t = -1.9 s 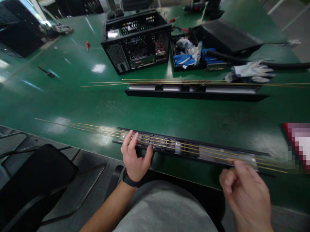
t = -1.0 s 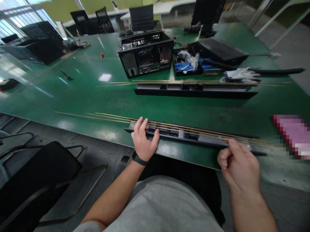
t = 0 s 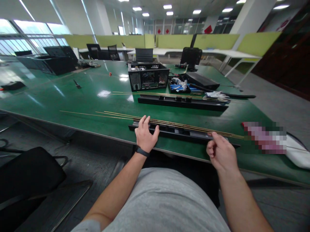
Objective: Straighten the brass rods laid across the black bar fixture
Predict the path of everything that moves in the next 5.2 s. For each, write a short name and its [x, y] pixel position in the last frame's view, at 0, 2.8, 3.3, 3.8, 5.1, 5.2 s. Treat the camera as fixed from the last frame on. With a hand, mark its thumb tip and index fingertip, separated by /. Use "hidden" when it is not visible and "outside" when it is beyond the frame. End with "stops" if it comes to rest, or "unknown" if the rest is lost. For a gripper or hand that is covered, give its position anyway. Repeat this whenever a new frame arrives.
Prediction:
thin brass rod: [140, 121] [190, 130] [191, 130] [148, 122] [140, 121] [141, 121]

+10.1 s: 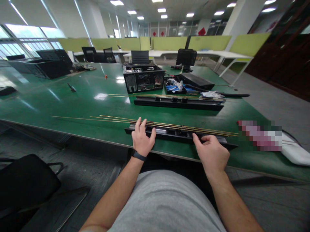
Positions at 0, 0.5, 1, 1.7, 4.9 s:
right hand: [196, 134]/[203, 139] [198, 135]/[205, 137] [206, 136]/[214, 139] [235, 134]/[231, 139] unknown

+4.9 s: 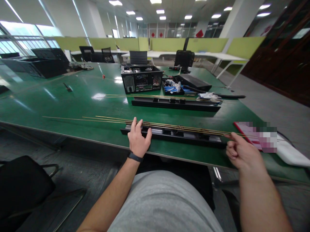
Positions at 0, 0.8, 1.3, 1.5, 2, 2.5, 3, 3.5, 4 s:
thin brass rod: [163, 124] [164, 125] [164, 125] [163, 124] [161, 124] [159, 124] [158, 123] [156, 123] [153, 122]

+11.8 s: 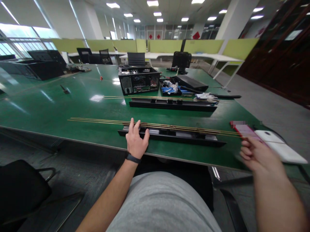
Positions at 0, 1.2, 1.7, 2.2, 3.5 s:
thin brass rod: [160, 128] [175, 130] [176, 130] [163, 128] [163, 128]

